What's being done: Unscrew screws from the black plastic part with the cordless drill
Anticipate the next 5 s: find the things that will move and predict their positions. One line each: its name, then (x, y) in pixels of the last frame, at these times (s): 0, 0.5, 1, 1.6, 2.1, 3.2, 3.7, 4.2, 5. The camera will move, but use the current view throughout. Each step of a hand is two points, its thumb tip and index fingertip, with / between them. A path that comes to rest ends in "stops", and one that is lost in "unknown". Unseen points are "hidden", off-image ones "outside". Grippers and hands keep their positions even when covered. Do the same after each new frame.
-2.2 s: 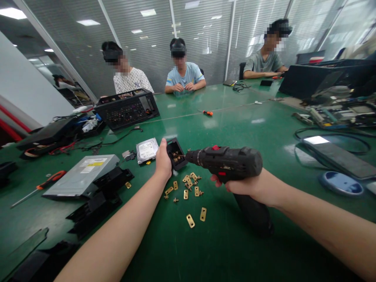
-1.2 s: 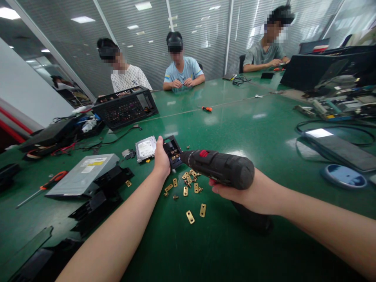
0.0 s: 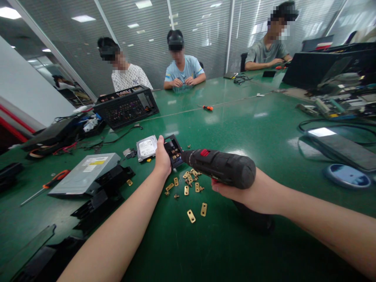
right hand: (214, 186)/(211, 182) (213, 185)/(211, 182) (214, 186)/(207, 179) (214, 185)/(211, 182) (203, 188)/(209, 187) (203, 192)/(201, 182) (203, 195)/(202, 184) (203, 191)/(195, 174) (203, 190)/(196, 175)

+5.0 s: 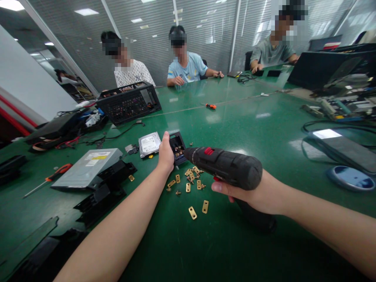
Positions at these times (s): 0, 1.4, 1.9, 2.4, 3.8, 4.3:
black cordless drill: (231, 167) (230, 167) (230, 167) (230, 169) (265, 162) (260, 167)
black plastic terminal housing: (177, 148) (177, 148) hidden hidden (176, 187) (181, 189)
right hand: (208, 186)/(200, 172) (208, 186)/(199, 172) (207, 187)/(204, 178) (209, 185)/(207, 180) (242, 182)/(240, 173) (241, 188)/(235, 176)

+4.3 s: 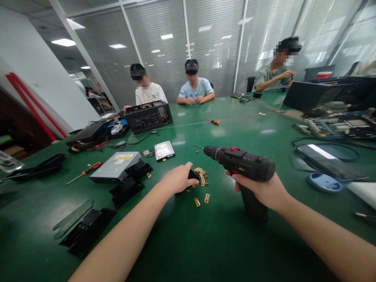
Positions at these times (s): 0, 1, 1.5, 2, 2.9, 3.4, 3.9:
black plastic terminal housing: (190, 178) (169, 166) (184, 164) (191, 162) (120, 159) (113, 165) (113, 165)
black plastic terminal housing: (139, 170) (139, 170) (139, 170) (139, 170) (139, 170) (148, 163) (170, 163)
left hand: (196, 180)/(191, 168) (180, 161)/(181, 164) (187, 161)/(188, 157) (193, 168)/(194, 160) (127, 156)/(120, 156) (153, 165)/(147, 161) (171, 152)/(170, 156)

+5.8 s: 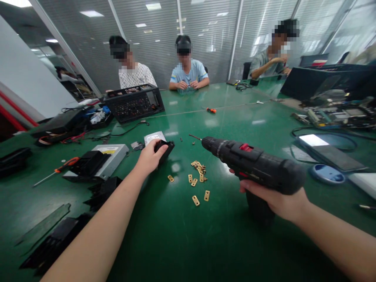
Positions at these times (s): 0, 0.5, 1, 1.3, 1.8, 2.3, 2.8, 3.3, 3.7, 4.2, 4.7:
black cordless drill: (256, 165) (264, 178) (256, 162) (267, 166) (256, 155) (248, 168) (240, 154) (238, 146) (236, 146) (234, 145) (234, 144)
black plastic terminal housing: (164, 150) (170, 162) (170, 153) (178, 152) (181, 153) stops
left hand: (167, 145)/(165, 143) (178, 154)/(168, 157) (162, 139)/(171, 142) (173, 141)/(179, 142) (178, 141)/(187, 144) (178, 141)/(185, 142) (175, 138)/(183, 143) (174, 137)/(183, 142) (176, 140)/(184, 143) stops
right hand: (240, 182)/(238, 176) (238, 185)/(231, 166) (240, 184)/(230, 167) (238, 185)/(234, 172) (232, 183)/(226, 159) (234, 196)/(227, 184) (232, 186)/(231, 177) (241, 167)/(225, 158) (249, 158)/(226, 154) (253, 155)/(224, 153) (251, 145)/(222, 154)

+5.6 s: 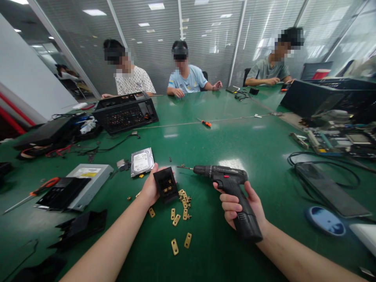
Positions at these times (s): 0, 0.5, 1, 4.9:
right hand: (244, 182)/(215, 184) (233, 192)/(218, 181) (229, 180)/(220, 181) (219, 198)/(210, 191)

